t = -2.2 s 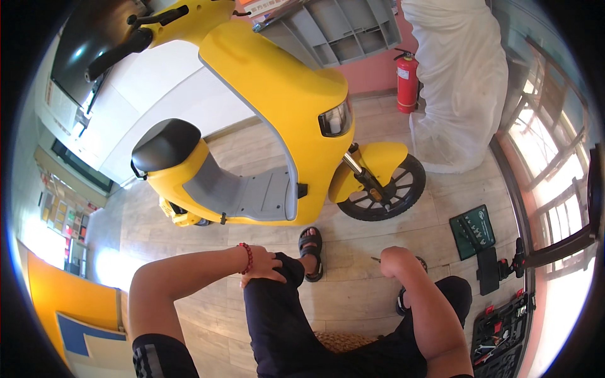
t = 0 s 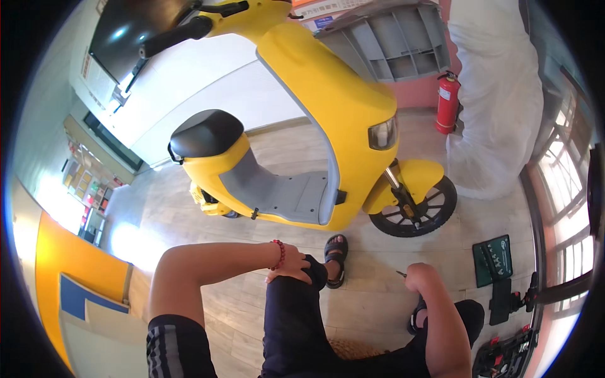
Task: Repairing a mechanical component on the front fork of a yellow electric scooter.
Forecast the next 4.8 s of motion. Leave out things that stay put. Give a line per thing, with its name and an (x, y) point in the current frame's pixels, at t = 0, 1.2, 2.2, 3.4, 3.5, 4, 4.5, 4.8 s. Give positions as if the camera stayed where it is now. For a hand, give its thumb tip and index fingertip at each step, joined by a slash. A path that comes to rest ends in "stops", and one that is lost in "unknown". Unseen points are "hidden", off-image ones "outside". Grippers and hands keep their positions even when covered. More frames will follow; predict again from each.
left hand: (267, 280)/(311, 283) (264, 282)/(303, 283) (263, 284)/(301, 283) (258, 279)/(297, 280) (258, 277)/(296, 278) (257, 275)/(295, 277) (255, 279)/(293, 277) (261, 280)/(299, 279)
right hand: (411, 284)/(413, 282) (401, 285)/(398, 279) (399, 288)/(397, 280) (393, 279)/(392, 272) (392, 279)/(392, 272) (391, 274)/(391, 268) (391, 277)/(391, 269) (396, 281)/(395, 273)

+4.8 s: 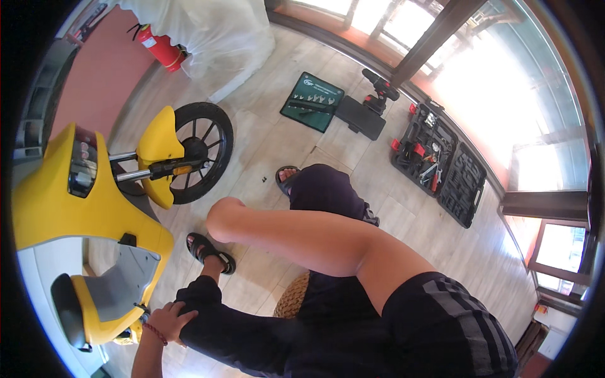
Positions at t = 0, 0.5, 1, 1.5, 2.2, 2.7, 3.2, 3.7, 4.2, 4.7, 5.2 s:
small needle-nose pliers: hidden (224, 225) (225, 225) (231, 221) (234, 220) (232, 220) (233, 220) (233, 220) (226, 219) (200, 217) (200, 216)
right hand: (231, 234)/(226, 227) (243, 226)/(244, 222) (245, 223)/(243, 220) (246, 217)/(245, 215) (242, 220)/(247, 211) (241, 221)/(247, 211) (247, 215)/(247, 212) (246, 215)/(247, 213) (239, 217)/(240, 212) (207, 220)/(212, 212) (207, 219)/(213, 210)

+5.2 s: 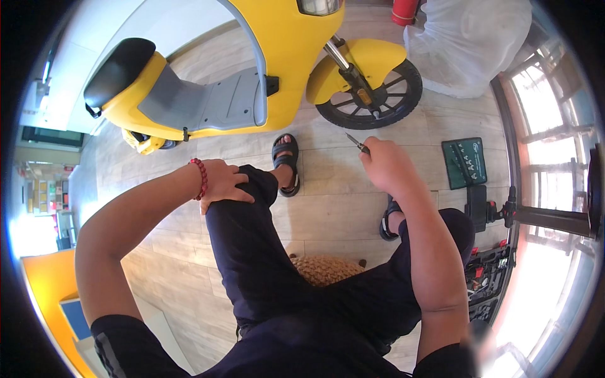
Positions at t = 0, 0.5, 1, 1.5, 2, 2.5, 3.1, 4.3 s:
small needle-nose pliers: (360, 146) (359, 147) (358, 148) (364, 170) stops
right hand: (364, 155)/(373, 154) (364, 156)/(370, 155) (364, 157)/(370, 156) (378, 183)/(377, 179) stops

